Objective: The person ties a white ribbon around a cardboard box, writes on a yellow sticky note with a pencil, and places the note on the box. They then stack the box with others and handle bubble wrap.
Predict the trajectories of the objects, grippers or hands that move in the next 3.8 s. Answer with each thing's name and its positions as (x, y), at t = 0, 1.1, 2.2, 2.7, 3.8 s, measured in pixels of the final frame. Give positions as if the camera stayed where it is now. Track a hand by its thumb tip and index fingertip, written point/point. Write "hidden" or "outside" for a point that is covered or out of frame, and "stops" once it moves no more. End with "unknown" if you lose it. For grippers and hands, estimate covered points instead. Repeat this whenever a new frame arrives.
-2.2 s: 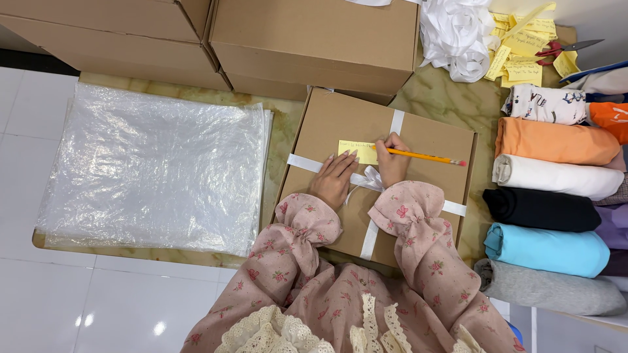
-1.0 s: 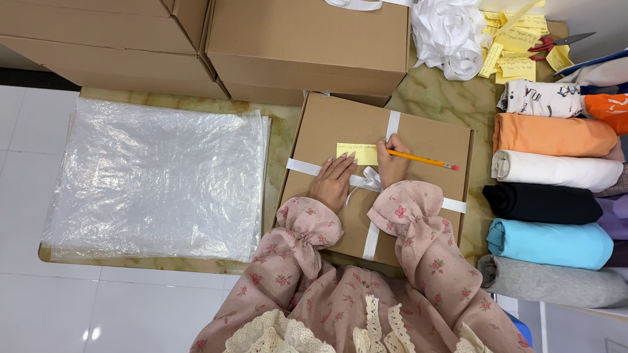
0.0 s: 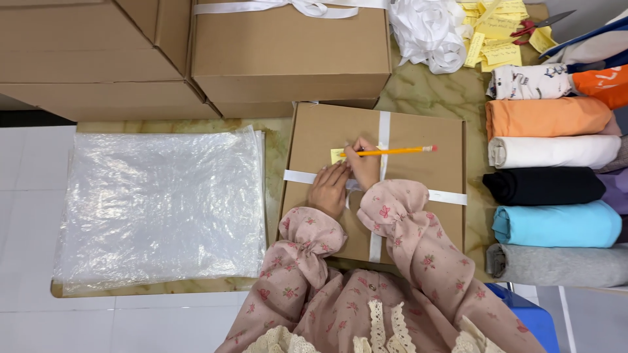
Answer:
yellow pencil: (389, 152) (382, 161) (386, 157) (404, 147) (405, 147)
right hand: (346, 148)/(350, 155) (345, 152)/(351, 161) (349, 150)/(354, 160) (364, 144)/(370, 151) (362, 144)/(367, 153)

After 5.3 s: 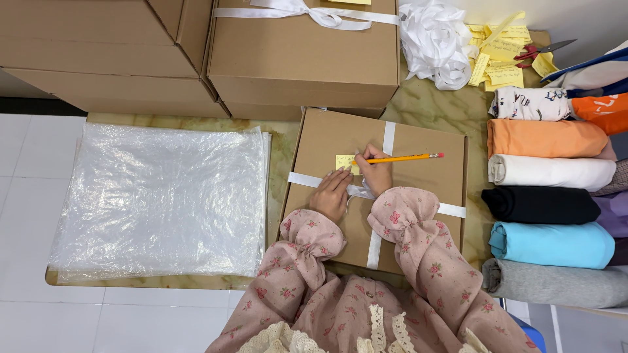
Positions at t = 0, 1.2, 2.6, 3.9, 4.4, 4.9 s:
right hand: (358, 155)/(362, 163) (358, 154)/(362, 162) (361, 154)/(366, 163) (367, 155)/(371, 164) stops

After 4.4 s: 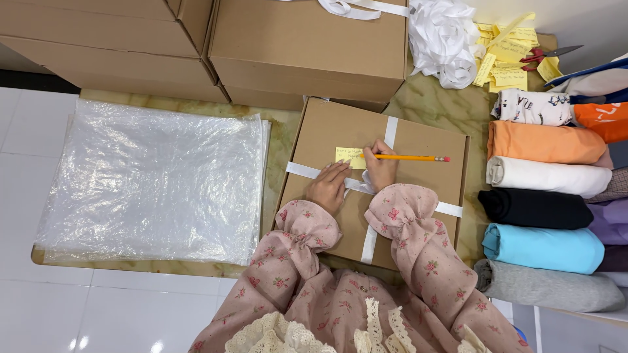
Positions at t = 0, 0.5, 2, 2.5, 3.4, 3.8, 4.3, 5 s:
yellow pencil: (405, 158) (407, 157) (414, 164) (415, 165) (417, 165) (422, 166) stops
right hand: (368, 148)/(372, 158) (371, 149)/(375, 158) (375, 151)/(380, 161) (377, 152)/(382, 162) (381, 152)/(384, 163) (384, 150)/(385, 160) stops

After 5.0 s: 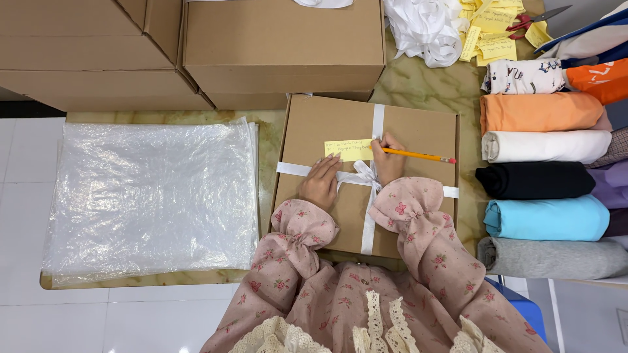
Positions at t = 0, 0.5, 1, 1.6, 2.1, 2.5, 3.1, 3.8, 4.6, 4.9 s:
yellow pencil: (413, 155) (415, 154) (417, 155) (428, 159) (428, 92) (421, 82) (425, 83) (418, 87) stops
yellow sticky note: (349, 150) (349, 150) (349, 150) (349, 150) (352, 152) (356, 155) (355, 155) (347, 149) (410, 174) (407, 173)
left hand: (334, 174)/(342, 164) (334, 175)/(343, 163) (334, 175)/(342, 164) (334, 175)/(342, 164) (331, 146)/(325, 134) (347, 156)/(334, 134) (347, 156)/(330, 146) (331, 144)/(322, 144) (382, 171)/(383, 165) (397, 192)/(401, 180)
right hand: (377, 141)/(381, 152) (379, 141)/(382, 151) (380, 142)/(384, 152) (387, 134)/(391, 139) (456, 91)/(460, 84) (436, 95)/(441, 92) (435, 83)/(439, 75) (433, 150)/(433, 140) (427, 169)/(430, 159) (424, 168)/(426, 159)

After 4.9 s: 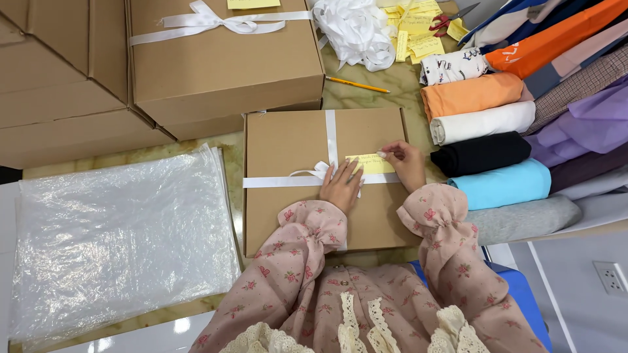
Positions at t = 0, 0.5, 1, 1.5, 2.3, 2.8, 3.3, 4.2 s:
left hand: (362, 182)/(363, 170) (360, 179)/(361, 165) (355, 176)/(357, 160) (344, 172)/(346, 158) (336, 174)/(341, 160) (367, 185)/(368, 172) (364, 189)/(367, 174) (354, 183)/(357, 161)
right hand: (381, 155)/(382, 146) (381, 154)/(382, 148) (383, 159)/(383, 148) (384, 158)/(385, 148) (387, 160)/(387, 150) (380, 160)/(383, 150) (360, 187)/(363, 165) (384, 183)/(396, 154)

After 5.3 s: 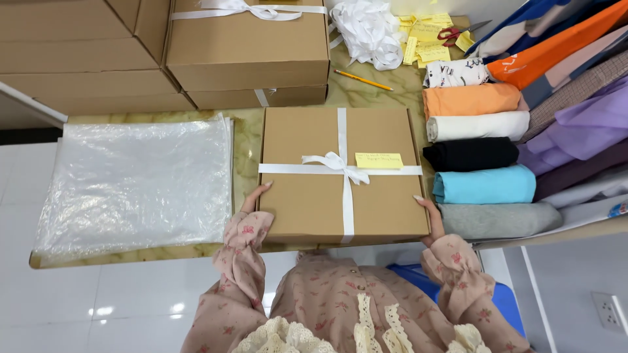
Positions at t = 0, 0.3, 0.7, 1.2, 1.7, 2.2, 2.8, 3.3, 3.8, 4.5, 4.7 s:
yellow sticky note: (379, 161) (391, 144) (370, 45) outside outside outside outside outside stops
cardboard box with white ribbon: (341, 172) (350, 159) (317, 53) outside outside outside outside outside outside outside outside
left hand: (279, 212)/(268, 180) (264, 176)/(249, 168) (191, 119)/(215, 115) (169, 68)/(183, 70) (164, 38)/(177, 68) (184, 33)/(168, 62) (177, 32)/(170, 66) (257, 47)/outside (255, 60)/(244, 4) (270, 52)/(250, 5) (275, 62)/(254, 26)
right hand: (417, 197)/(409, 197) (436, 186)/(425, 183) (416, 96)/(403, 92) (356, 18)/(348, 23) outside/(329, 4) (326, 17)/outside (320, 25)/outside (320, 10)/outside (319, 17)/(322, 1) (329, 33)/(333, 17) (329, 31)/(328, 16)

